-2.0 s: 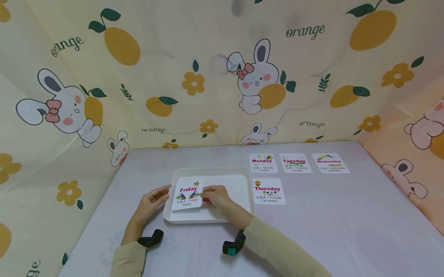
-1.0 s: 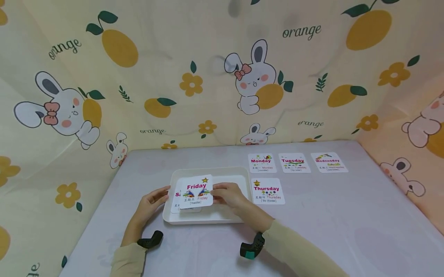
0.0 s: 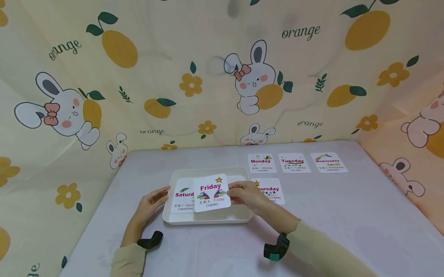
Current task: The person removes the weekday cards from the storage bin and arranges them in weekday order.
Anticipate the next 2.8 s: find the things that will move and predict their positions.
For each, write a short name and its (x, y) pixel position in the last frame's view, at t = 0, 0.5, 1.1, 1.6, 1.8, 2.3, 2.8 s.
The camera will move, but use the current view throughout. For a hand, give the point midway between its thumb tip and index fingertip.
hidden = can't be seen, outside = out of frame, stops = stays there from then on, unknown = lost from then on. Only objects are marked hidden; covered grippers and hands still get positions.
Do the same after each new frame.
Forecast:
Friday card: (212, 192) (221, 193) (233, 193) (243, 190) (248, 188) (260, 185) (271, 185)
right hand: (231, 190) (240, 192) (251, 192) (261, 189) (266, 187) (277, 186) (288, 185)

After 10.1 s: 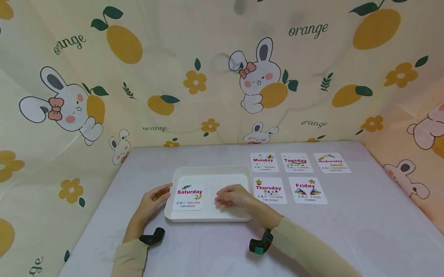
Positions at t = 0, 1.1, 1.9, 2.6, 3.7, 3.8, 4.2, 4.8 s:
Saturday card: (189, 195) (189, 195) (188, 194) (187, 195) (194, 192) (195, 192) (201, 192) (208, 191)
right hand: (221, 195) (209, 195) (207, 193) (203, 194) (211, 191) (213, 191) (217, 191) (227, 190)

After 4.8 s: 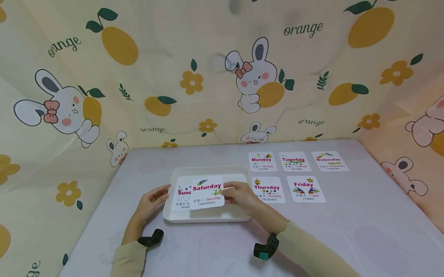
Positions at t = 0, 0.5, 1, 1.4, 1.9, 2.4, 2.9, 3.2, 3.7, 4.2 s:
Saturday card: (207, 192) (214, 193) (223, 192) (231, 191) (243, 188) (257, 182) (268, 178) (274, 178) (288, 174) (300, 174)
right hand: (225, 190) (232, 191) (241, 189) (249, 188) (260, 186) (275, 181) (284, 177) (291, 175) (302, 173) (316, 173)

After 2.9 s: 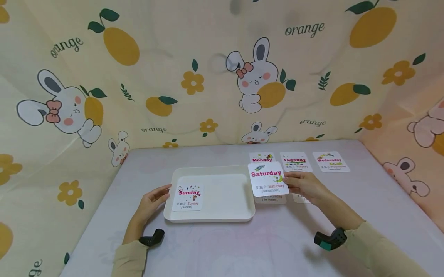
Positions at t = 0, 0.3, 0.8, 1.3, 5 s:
Saturday card: (268, 178) (275, 178) (289, 175) (301, 174) hidden
right hand: (285, 177) (292, 176) (303, 174) (317, 173) unknown

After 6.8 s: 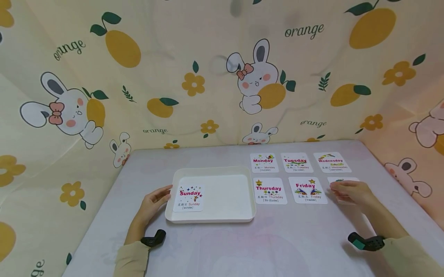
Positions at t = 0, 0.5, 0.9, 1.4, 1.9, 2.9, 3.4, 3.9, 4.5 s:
right hand: (332, 186) (316, 186) (299, 186) (281, 188) (266, 189) (239, 189) (229, 190) (222, 189) (214, 189)

